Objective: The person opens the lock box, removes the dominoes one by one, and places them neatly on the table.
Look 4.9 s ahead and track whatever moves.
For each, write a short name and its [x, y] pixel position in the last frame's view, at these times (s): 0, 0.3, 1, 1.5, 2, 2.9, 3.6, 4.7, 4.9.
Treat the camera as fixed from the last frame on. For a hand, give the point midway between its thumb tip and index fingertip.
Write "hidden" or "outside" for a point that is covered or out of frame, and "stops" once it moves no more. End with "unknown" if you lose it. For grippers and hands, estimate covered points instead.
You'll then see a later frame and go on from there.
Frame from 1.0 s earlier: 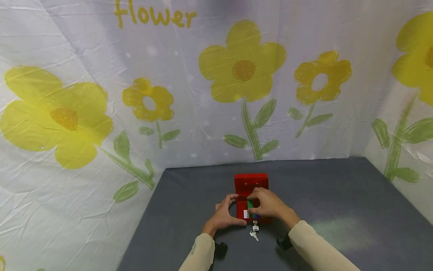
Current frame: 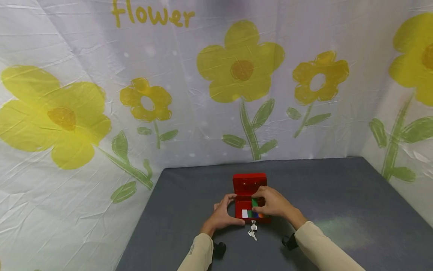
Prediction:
green domino: [254, 202] [256, 202] [261, 202] [263, 201] [269, 200] [281, 197] [282, 197] stops
right hand: [248, 203] [249, 204] [254, 202] [257, 201] [262, 200] [274, 196] stops

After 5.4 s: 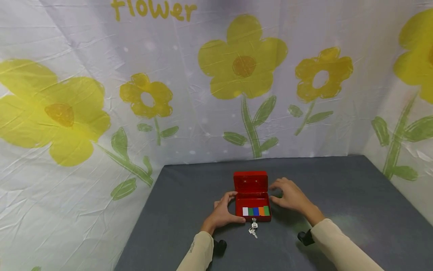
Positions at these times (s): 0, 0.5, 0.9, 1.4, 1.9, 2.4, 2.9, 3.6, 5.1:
right hand: [265, 193] [253, 199] [246, 202] [241, 206] [240, 211] stops

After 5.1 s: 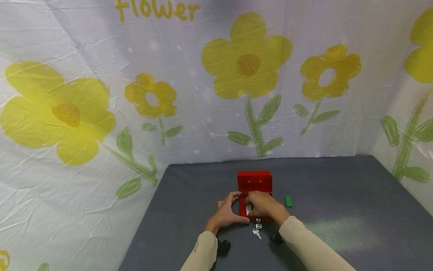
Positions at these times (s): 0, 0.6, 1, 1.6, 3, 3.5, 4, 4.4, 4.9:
white domino: [249, 209] [249, 205] [250, 204] [253, 203] [259, 202] [262, 202] [267, 200] [270, 200] [274, 199]
right hand: [244, 212] [242, 207] [244, 205] [247, 204] [253, 202] [256, 203] [260, 201] [262, 200] [268, 199]

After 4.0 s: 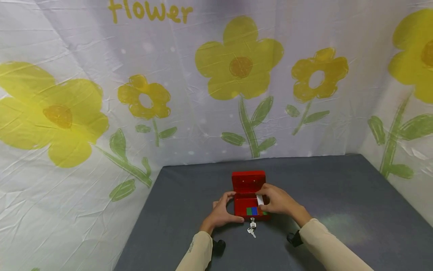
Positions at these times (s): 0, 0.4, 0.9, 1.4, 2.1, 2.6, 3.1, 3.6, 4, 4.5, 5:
white domino: [260, 199] [264, 199] [268, 198] [276, 198] [286, 199] stops
right hand: [254, 200] [257, 199] [262, 198] [270, 197] [279, 198] [281, 199] [280, 200] [279, 200] [278, 199] [277, 196] [272, 196]

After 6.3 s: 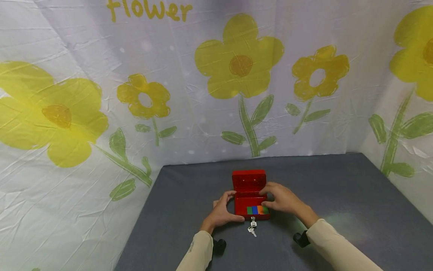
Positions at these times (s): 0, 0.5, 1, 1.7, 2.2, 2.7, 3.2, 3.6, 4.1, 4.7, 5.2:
right hand: [257, 199] [252, 202] [248, 204] [246, 206] [245, 206] [244, 207] stops

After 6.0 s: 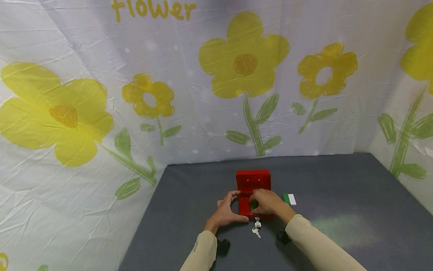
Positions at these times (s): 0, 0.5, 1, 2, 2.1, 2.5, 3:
green domino: [254, 204] [253, 203] [253, 202] [258, 201] [258, 201] [262, 200] [265, 199]
right hand: [247, 209] [246, 206] [246, 204] [251, 201] [251, 201] [255, 200] [257, 199]

